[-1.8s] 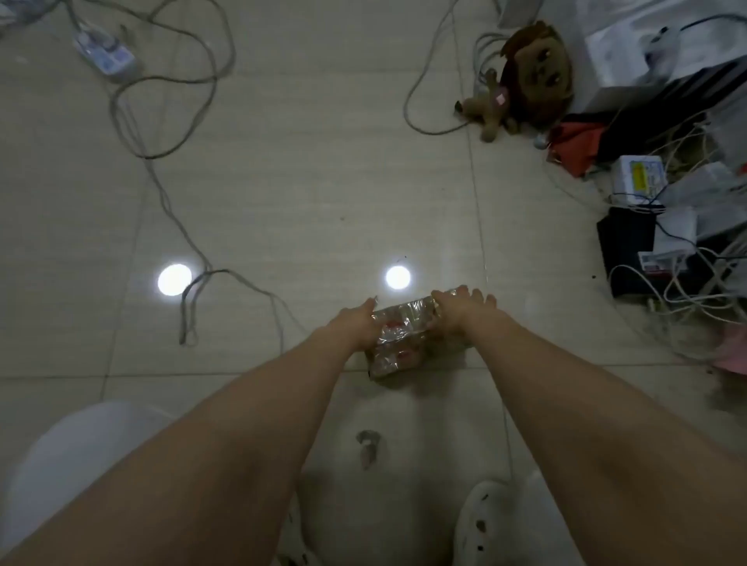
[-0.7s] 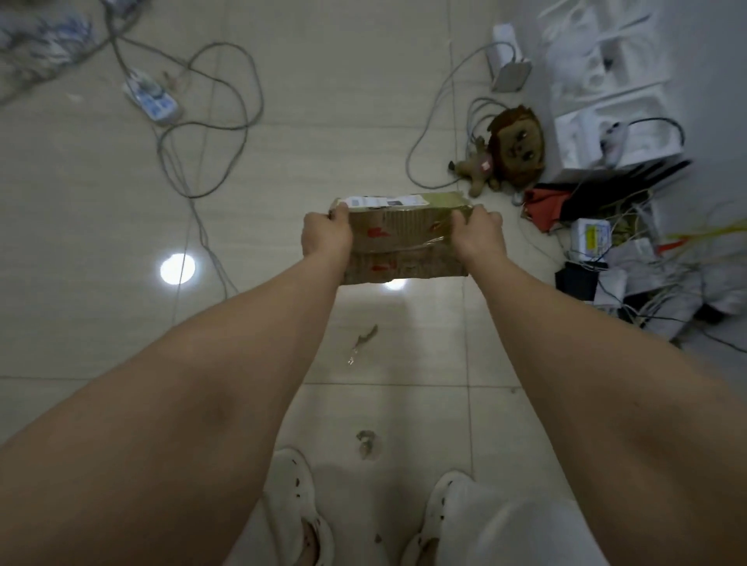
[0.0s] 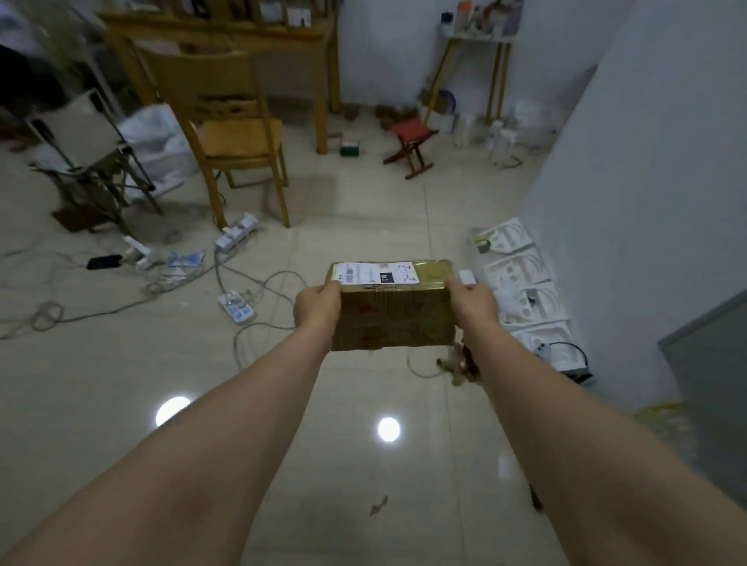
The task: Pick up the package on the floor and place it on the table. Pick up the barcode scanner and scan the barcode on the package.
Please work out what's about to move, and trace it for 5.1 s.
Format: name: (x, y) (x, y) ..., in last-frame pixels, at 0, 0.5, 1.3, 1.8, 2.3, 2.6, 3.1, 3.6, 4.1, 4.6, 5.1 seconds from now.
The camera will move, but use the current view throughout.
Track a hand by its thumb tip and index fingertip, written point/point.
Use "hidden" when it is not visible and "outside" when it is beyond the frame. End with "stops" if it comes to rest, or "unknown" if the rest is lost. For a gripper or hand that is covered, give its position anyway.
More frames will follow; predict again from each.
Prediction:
tape-wrapped cardboard package marked 2-1-2: (391, 305) (364, 149) (324, 51) (320, 28) (291, 5) outside outside outside outside outside outside
left hand: (333, 282)/(341, 290) (309, 136)/(306, 136) (285, 37)/(281, 35) (293, 8)/(288, 8) (301, 0)/(286, 16) outside/(269, 5) outside/(263, 1) outside outside outside outside
right hand: (450, 272)/(448, 294) (412, 148)/(414, 154) (345, 67)/(357, 49) (336, 49)/(346, 29) (304, 18)/(312, 13) outside/(293, 0) outside outside outside outside outside

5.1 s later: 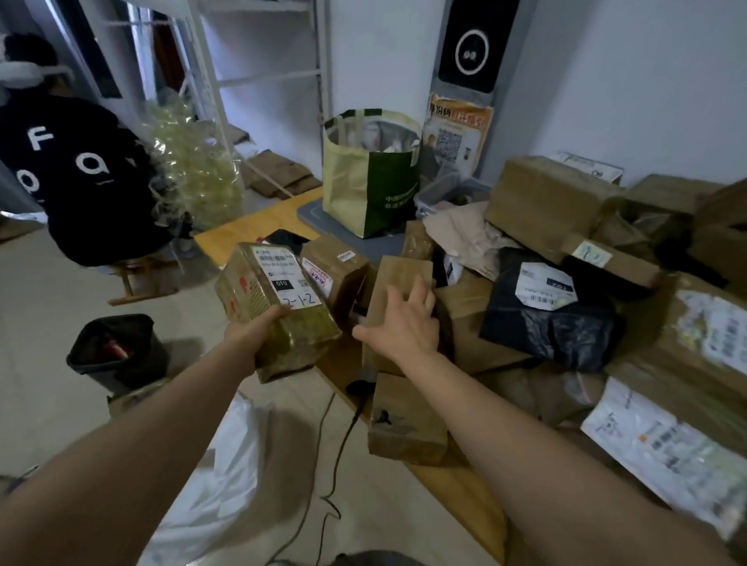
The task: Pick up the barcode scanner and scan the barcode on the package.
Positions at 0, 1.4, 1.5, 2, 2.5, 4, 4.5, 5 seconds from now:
tape-wrapped cardboard package marked 2-1-2: (278, 308) (293, 233) (298, 229) (305, 232) (269, 263) (205, 334) (91, 426) (8, 475)
small brown cardboard box with white label: (397, 306) (613, 180) (652, 184) (618, 256) stops
gray corded barcode scanner: (361, 391) (361, 391) (361, 391) (361, 391) (369, 342) (322, 356) (233, 403) (161, 418)
left hand: (291, 306)/(263, 316) (320, 231)/(297, 247) (324, 229)/(299, 243) (326, 228)/(299, 243) (300, 259)/(282, 275) (234, 346)/(213, 345) (142, 425)/(110, 422) (66, 475)/(26, 479)
right hand: (353, 327)/(390, 282) (519, 239)/(547, 201) (557, 239)/(578, 214) (504, 247)/(504, 219) (346, 368)/(356, 363) (297, 383)/(302, 372) (201, 419)/(214, 413) (116, 441)/(130, 440)

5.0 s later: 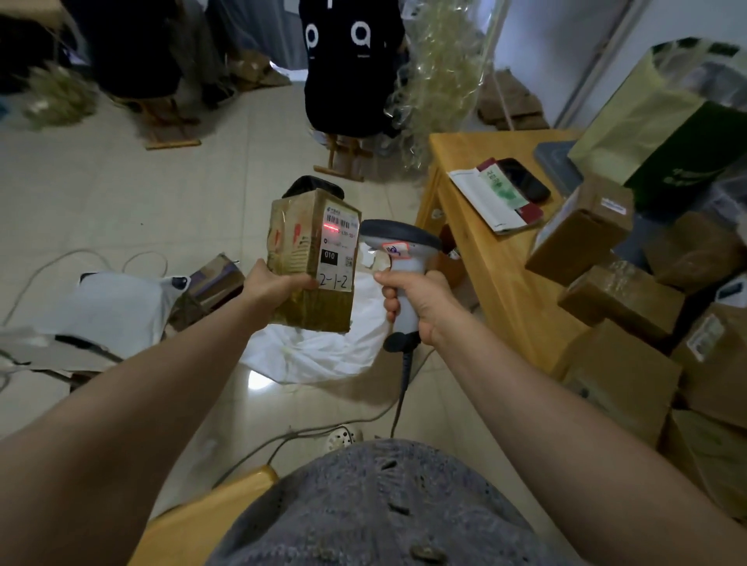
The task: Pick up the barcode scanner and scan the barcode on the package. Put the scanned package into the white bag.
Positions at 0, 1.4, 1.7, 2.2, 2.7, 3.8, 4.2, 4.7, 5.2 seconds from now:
tape-wrapped cardboard package marked 2-1-2: (314, 259) (307, 340) (316, 354) (318, 334) hidden (324, 317) stops
gray corded barcode scanner: (403, 278) (387, 294) (371, 305) (383, 301) (480, 301) (652, 341) outside (690, 423) (713, 383)
cardboard box with red-stamped label: (580, 230) (580, 230) (580, 230) (580, 230) (580, 230) (570, 227) (627, 291) (614, 348) (618, 264)
left hand: (317, 281)/(288, 268) (294, 293)/(297, 330) (305, 297)/(306, 327) (318, 295)/(318, 299) (437, 255)/(444, 244) (626, 218)/(580, 179) (575, 318)/(650, 257) (629, 330)/(610, 317) (596, 303)/(580, 273)
right hand: (371, 277)/(380, 282) (372, 301)/(373, 297) (360, 307)/(360, 307) (374, 304)/(373, 304) (460, 299)/(464, 302) (626, 324)/(630, 331) (711, 367)/(720, 374) (661, 385)/(682, 407) (668, 358)/(683, 364)

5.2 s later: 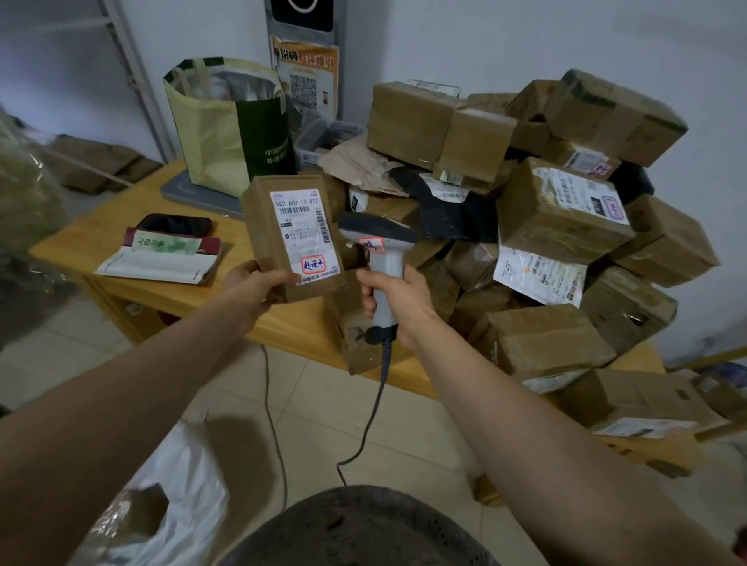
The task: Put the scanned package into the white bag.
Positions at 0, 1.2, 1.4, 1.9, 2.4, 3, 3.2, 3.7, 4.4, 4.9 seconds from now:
gray corded barcode scanner: (383, 268) (352, 268) (347, 267) (241, 321) (159, 415) (136, 458) (154, 469) (183, 468) (202, 461) (199, 426)
cardboard box with red-stamped label: (293, 237) (265, 242) (260, 246) (91, 343) (86, 529) (76, 562) (99, 553) (137, 512) (147, 495) hidden
left hand: (300, 279)/(276, 266) (274, 286)/(235, 263) (270, 287)/(231, 267) (104, 346)/(122, 360) (74, 521)/(87, 519) (76, 549)/(75, 564) (101, 542)/(88, 564) (148, 505)/(119, 518) (164, 509)/(144, 489) (161, 458)/(148, 421)
right hand: (356, 277)/(365, 272) (322, 277)/(331, 278) (315, 276)/(327, 278) (214, 342)/(229, 334) (141, 438)/(150, 430) (124, 481)/(130, 474) (148, 488)/(151, 482) (179, 483)/(182, 479) (199, 474)/(200, 471) (184, 435)/(191, 437)

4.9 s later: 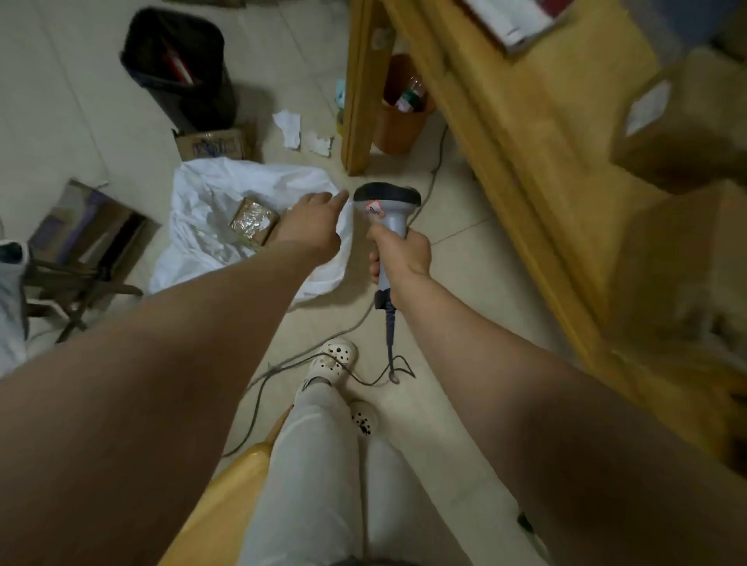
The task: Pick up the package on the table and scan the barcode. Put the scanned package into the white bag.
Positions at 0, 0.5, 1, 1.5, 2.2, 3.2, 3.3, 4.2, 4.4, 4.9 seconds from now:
gray corded barcode scanner: (388, 236) outside outside outside outside outside outside (436, 267) (372, 236) (303, 234)
cardboard box with yellow tape: (683, 274) (683, 274) outside outside outside outside outside (293, 246) (248, 225) (201, 219)
left hand: (329, 230)/(340, 182) (638, 236)/(681, 168) outside/(712, 229) outside/(702, 256) (709, 318)/(670, 205) (656, 311)/(631, 205) (650, 306)/(624, 205) (291, 226)/(255, 236) (244, 214)/(228, 243) (221, 232)/(193, 252)
right hand: (369, 232)/(373, 240) (720, 317)/outside outside outside outside outside outside (406, 280)/(417, 279) (351, 248)/(358, 245) (297, 247)/(297, 244)

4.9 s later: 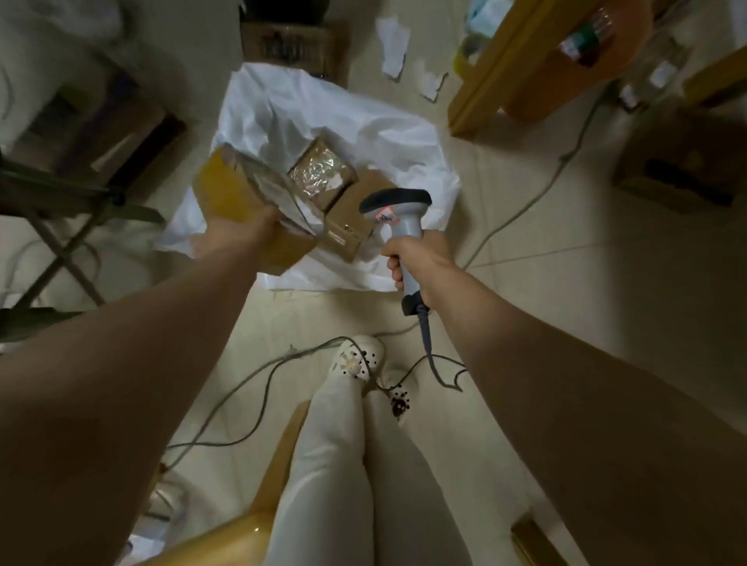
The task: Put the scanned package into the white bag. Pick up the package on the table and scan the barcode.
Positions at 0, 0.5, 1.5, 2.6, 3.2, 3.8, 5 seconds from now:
gray corded barcode scanner: (404, 242) (355, 214) (402, 216) (428, 242) (508, 215) hidden hidden
cardboard box with yellow tape: (254, 210) (269, 193) (285, 165) (285, 165) (285, 165) (285, 165) hidden
large white woven bag: (321, 181) (321, 181) (327, 189) (308, 206) (284, 186) (284, 186) hidden
left hand: (279, 202)/(232, 215) (289, 190)/(247, 201) (268, 232)/(257, 238) (231, 279)/(204, 284) (372, 216)/(354, 129) unknown
right hand: (387, 257)/(390, 255) (344, 228)/(349, 229) (388, 222)/(402, 226) (404, 247)/(427, 255) (465, 213)/(475, 235) unknown

